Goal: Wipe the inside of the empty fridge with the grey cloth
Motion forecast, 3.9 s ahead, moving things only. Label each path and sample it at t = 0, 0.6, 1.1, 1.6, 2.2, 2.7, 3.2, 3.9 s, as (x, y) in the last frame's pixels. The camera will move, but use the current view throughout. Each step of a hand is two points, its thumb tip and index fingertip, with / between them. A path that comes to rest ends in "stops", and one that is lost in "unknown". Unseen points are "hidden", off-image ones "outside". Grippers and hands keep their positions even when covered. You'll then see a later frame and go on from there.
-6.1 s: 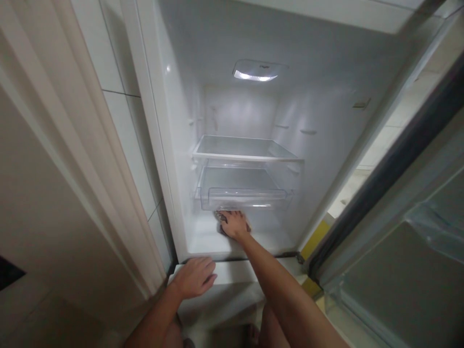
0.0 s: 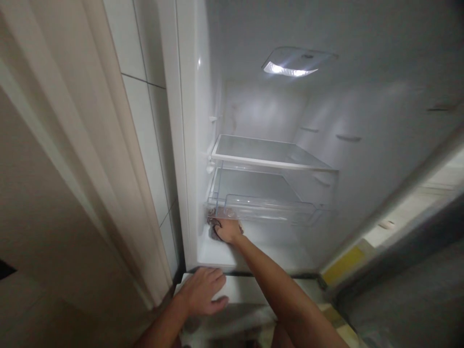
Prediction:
grey patterned cloth: (221, 224) (255, 226) (231, 236) (227, 235) (277, 233) (247, 226) (218, 219) (281, 249)
right hand: (214, 225)/(210, 219) (244, 221)/(245, 215) (229, 243)/(224, 233) (216, 245)/(213, 232) (266, 226)/(266, 223) unknown

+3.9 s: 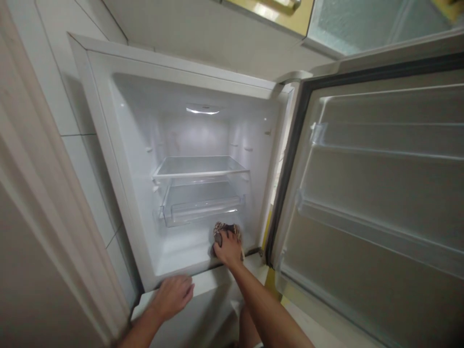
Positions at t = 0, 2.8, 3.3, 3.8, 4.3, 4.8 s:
grey patterned cloth: (228, 238) hidden (222, 256) (210, 260) (229, 249) (162, 278)
right hand: (215, 244)/(219, 233) (236, 233)/(235, 226) (231, 235)/(228, 226) (235, 231)/(232, 225) (233, 223)/(231, 225) (229, 230)/(229, 229)

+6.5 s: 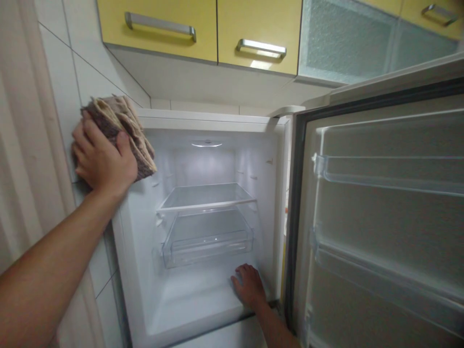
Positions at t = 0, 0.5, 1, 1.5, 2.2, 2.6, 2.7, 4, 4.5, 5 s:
grey patterned cloth: (120, 135) (212, 123) (249, 118) (255, 125) (258, 125) (261, 148) (263, 146) (244, 303) (173, 316) (213, 301)
left hand: (127, 139)/(85, 117) (244, 119)/(236, 107) (273, 133)/(277, 132) (269, 147)/(288, 145) (281, 141)/(282, 143) (280, 162)/(287, 160) (279, 158)/(286, 155) (258, 313)/(268, 316) (192, 319)/(186, 290) (230, 314)/(233, 287)

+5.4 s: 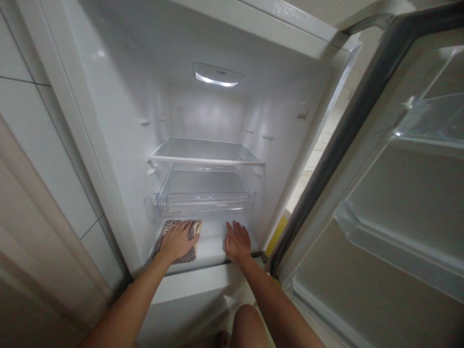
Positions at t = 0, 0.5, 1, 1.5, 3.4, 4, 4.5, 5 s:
grey patterned cloth: (179, 240) (179, 255) (212, 258) (156, 283) outside (172, 187) (194, 190) (181, 181)
clear plastic fridge drawer: (204, 196) (204, 196) (204, 196) (204, 196) (193, 248) (205, 231) stops
left hand: (196, 234)/(191, 223) (200, 262)/(197, 235) (213, 268)/(233, 256) (159, 293)/(185, 264) outside/(94, 322) (185, 188)/(192, 171) (206, 186)/(201, 186) (195, 180)/(186, 174)
right hand: (227, 237)/(227, 223) (234, 236)/(232, 220) (240, 231)/(238, 221) (211, 215)/(215, 189) (209, 261)/(209, 251) (209, 249)/(203, 234) (198, 277)/(195, 259) (198, 275)/(195, 258)

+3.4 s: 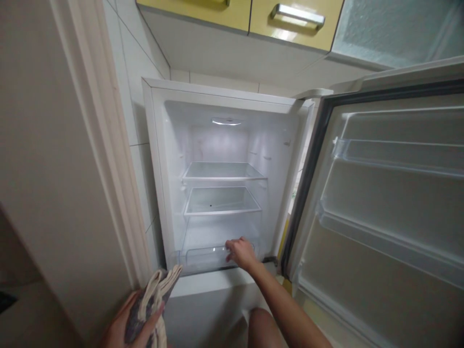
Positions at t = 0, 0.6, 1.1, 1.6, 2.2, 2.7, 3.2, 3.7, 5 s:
grey patterned cloth: (152, 307) (200, 198) (212, 203) (201, 195) (244, 200) (203, 213) (224, 213) (201, 204) (242, 199)
clear plastic fridge drawer: (214, 249) (222, 236) stops
left hand: (161, 297)/(160, 284) (208, 199)/(213, 186) (221, 199)/(217, 199) (212, 194)/(204, 190) (251, 200)/(249, 196) (214, 210)/(203, 204) (232, 224)/(225, 203) (214, 198)/(199, 195) (251, 199)/(246, 192)
right hand: (227, 259)/(227, 251) (226, 251)/(221, 237) (219, 274)/(216, 259) stops

